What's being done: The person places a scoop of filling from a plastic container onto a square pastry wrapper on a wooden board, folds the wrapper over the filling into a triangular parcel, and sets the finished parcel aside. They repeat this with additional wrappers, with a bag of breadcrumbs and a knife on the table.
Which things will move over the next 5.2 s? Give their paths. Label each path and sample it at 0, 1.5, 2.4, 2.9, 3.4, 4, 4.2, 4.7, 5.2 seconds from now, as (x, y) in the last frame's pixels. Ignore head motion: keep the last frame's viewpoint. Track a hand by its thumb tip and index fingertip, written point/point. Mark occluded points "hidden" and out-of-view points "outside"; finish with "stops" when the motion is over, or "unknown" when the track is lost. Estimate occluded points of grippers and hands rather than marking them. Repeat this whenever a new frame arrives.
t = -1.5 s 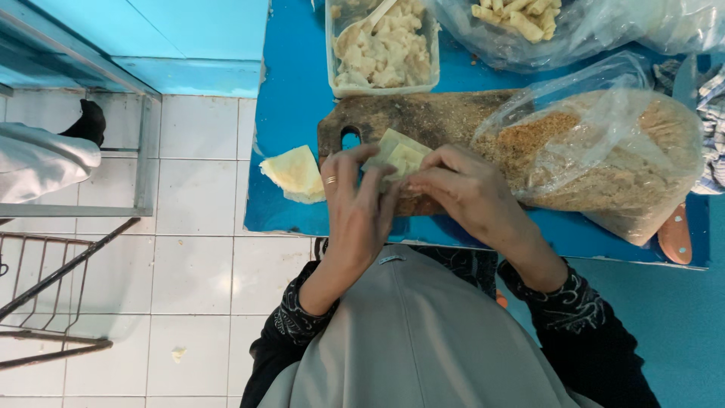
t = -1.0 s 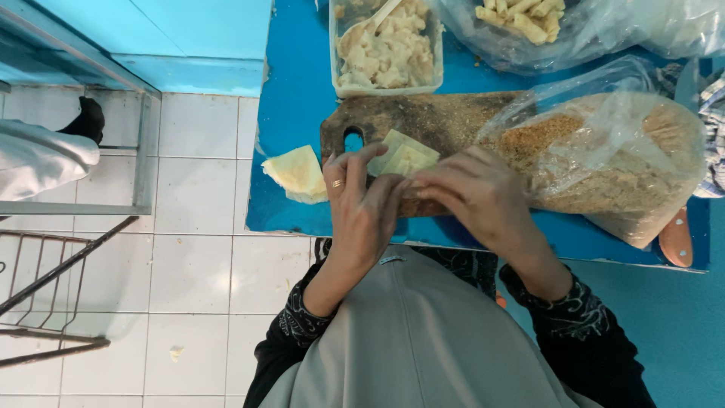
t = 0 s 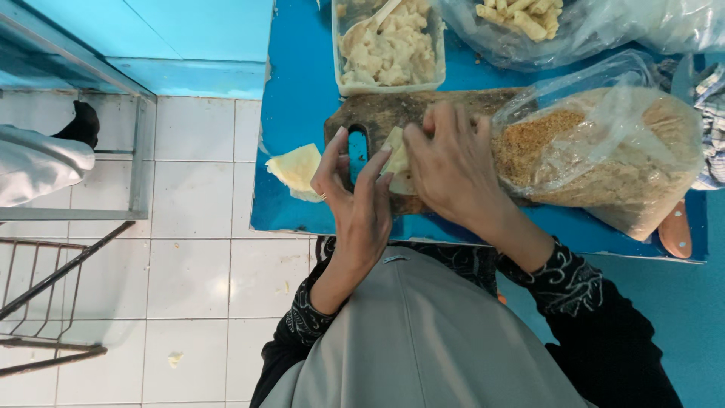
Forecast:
pale pastry wrapper: (401, 170) (419, 169) (409, 162) (416, 164) (416, 162) (414, 156) stops
left hand: (384, 176)/(387, 151) (383, 187)/(374, 173) (392, 189)/(386, 183) (397, 185)/(405, 167) (405, 179)/(402, 171) (401, 180)/(397, 172) (403, 175)/(396, 170) (402, 176)/(393, 174) (402, 169)/(395, 164)
right hand: (408, 149)/(416, 145) (520, 161)/(513, 140) (427, 190)/(416, 168) (437, 176)/(449, 166) (434, 175)/(444, 159) (420, 196)/(415, 174) (417, 172)/(417, 162) (429, 183)/(425, 170) (420, 165)/(425, 161)

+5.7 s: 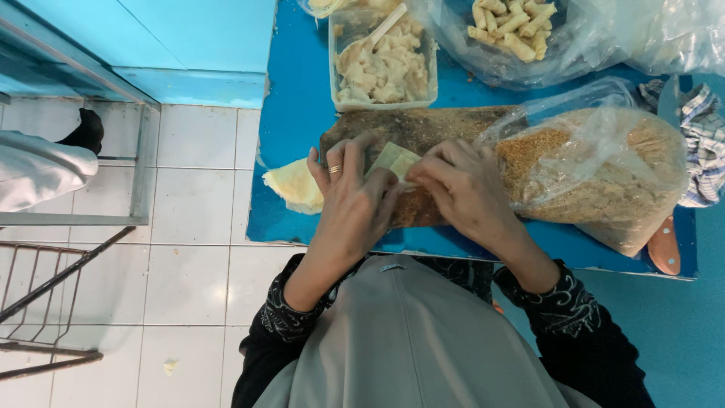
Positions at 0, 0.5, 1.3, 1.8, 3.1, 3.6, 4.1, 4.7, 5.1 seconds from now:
left hand: (397, 188)/(389, 180) (394, 195)/(389, 170) (390, 190)/(395, 183) (398, 190)/(390, 182) (402, 174)/(395, 170) (403, 173)/(396, 171) (403, 171)/(396, 171) (398, 178)/(395, 173) (394, 177)/(394, 157)
right hand: (416, 179)/(414, 175) (414, 184)/(415, 176) (415, 176)/(416, 171) (411, 173)/(413, 165) (422, 189)/(420, 185) (415, 185)/(422, 184) (432, 194)/(435, 174) (412, 176)/(421, 166) (410, 174)/(416, 165)

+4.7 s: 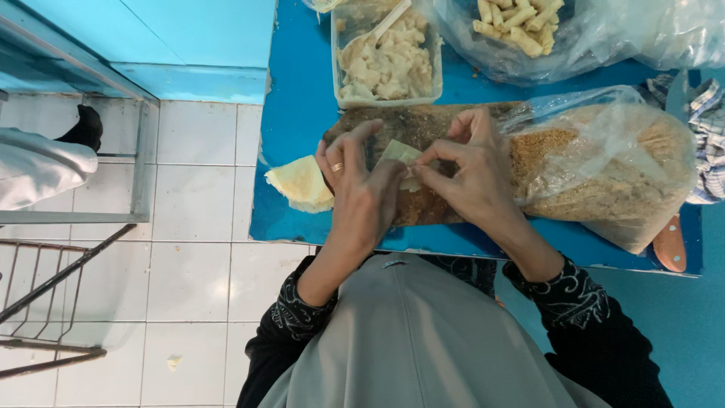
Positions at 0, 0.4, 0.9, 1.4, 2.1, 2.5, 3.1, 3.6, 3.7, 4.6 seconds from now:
pale pastry wrapper: (409, 163) (404, 158) (408, 145) (412, 132) (407, 180) hidden hidden hidden hidden hidden
pale pastry wrapper: (410, 184) (410, 184) (410, 184) (410, 184) (410, 184) (410, 184) (410, 184) (410, 184) (410, 184) (401, 165)
left hand: (401, 175)/(398, 170) (397, 174)/(397, 154) (405, 180)/(394, 142) (392, 167)/(390, 129) (403, 182)/(399, 169) (367, 173)/(355, 154) (367, 179)/(354, 178) (373, 177)/(366, 174) (375, 178)/(368, 174) (395, 182)/(400, 168)
right hand: (415, 172)/(424, 163) (413, 171)/(419, 161) (392, 132)/(417, 117) (419, 143)/(423, 128) (413, 195)/(402, 180) (500, 68)/(523, 21) (522, 175)/(512, 155) (498, 171)/(508, 158) (473, 167)/(481, 154) (426, 167)/(435, 152)

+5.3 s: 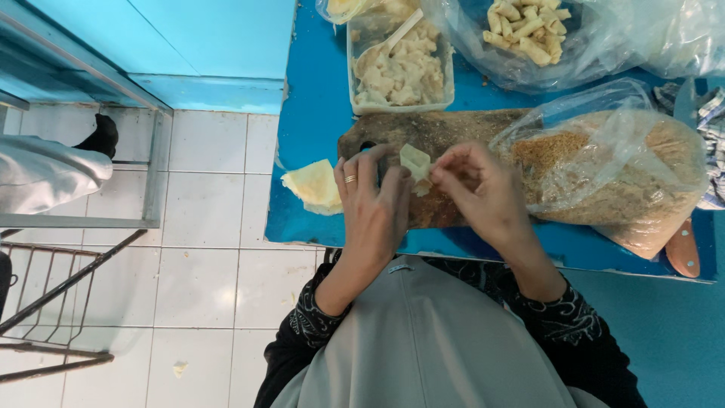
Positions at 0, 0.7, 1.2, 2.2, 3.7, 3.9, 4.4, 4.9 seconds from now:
pale pastry wrapper: (416, 164) (410, 157) (410, 158) (417, 179) hidden hidden hidden hidden
stack of pastry wrappers: (313, 186) (313, 186) (313, 186) (313, 186) (318, 184) (336, 194) (479, 158) (470, 153)
left hand: (409, 181)/(404, 174) (401, 172)/(394, 169) (400, 176)/(398, 167) (401, 191)/(402, 180) (311, 185)/(295, 161) (331, 204)/(304, 161) (348, 189)/(338, 168) (370, 192)/(361, 164)
right hand: (435, 171)/(440, 160) (417, 170)/(427, 163) (420, 178)/(424, 167) (417, 192)/(422, 180) (516, 32)/outside (391, 203)/(387, 119) (488, 161)/(496, 132) (468, 159)/(470, 137)

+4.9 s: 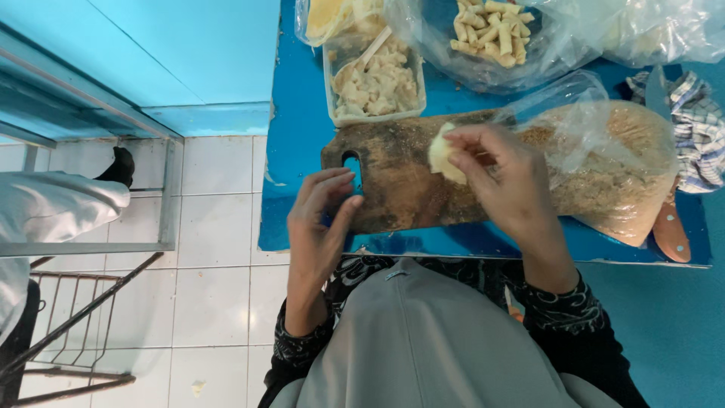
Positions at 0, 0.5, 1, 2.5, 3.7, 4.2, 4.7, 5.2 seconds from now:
stack of pastry wrappers: (447, 154) (402, 181) (319, 186) (294, 186) stops
speckled pastry wrapper: hidden hidden hidden (391, 175) (403, 173) (408, 166) (401, 166) (416, 175)
pale pastry wrapper: hidden hidden hidden (421, 200) (474, 150) (397, 193) (402, 197) (404, 201)
left hand: (361, 199)/(350, 173) (391, 190)/(396, 178) (309, 193)/(302, 185) (370, 181)/(371, 179) (383, 194)/(392, 177) (373, 205)/(373, 182) (390, 214)/(380, 209) (393, 212)/(382, 208)
right hand: (453, 161)/(454, 140) (414, 177)/(420, 159) (457, 164)/(446, 148) (402, 185)/(398, 129) (481, 133)/(478, 104) (435, 223)/(416, 208) (422, 185)/(416, 164) (464, 176)/(444, 168)

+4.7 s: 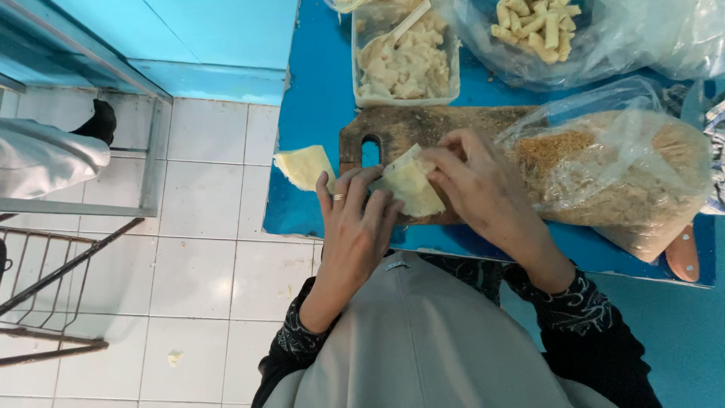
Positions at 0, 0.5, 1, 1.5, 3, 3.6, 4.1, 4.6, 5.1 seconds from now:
speckled pastry wrapper: (416, 155) (430, 166) (423, 165) stops
pale pastry wrapper: (412, 188) (413, 192) (412, 189) (417, 187) (432, 191) (430, 186) (417, 188) (417, 188) (425, 189)
left hand: (398, 204)/(388, 198) (400, 202)/(389, 198) (402, 200)/(385, 183) (406, 198)/(399, 174) (427, 202)/(417, 175) (421, 201)/(413, 174) (380, 201)/(370, 187) (385, 201)/(376, 198) (398, 204)/(393, 201)
right hand: (434, 177)/(430, 155) (478, 173)/(459, 162) (430, 201)/(438, 182) (435, 187)/(437, 173) (422, 198)/(417, 149) (528, 154)/(519, 113) (503, 190)/(506, 146) (476, 186)/(491, 157) (470, 197)/(463, 179)

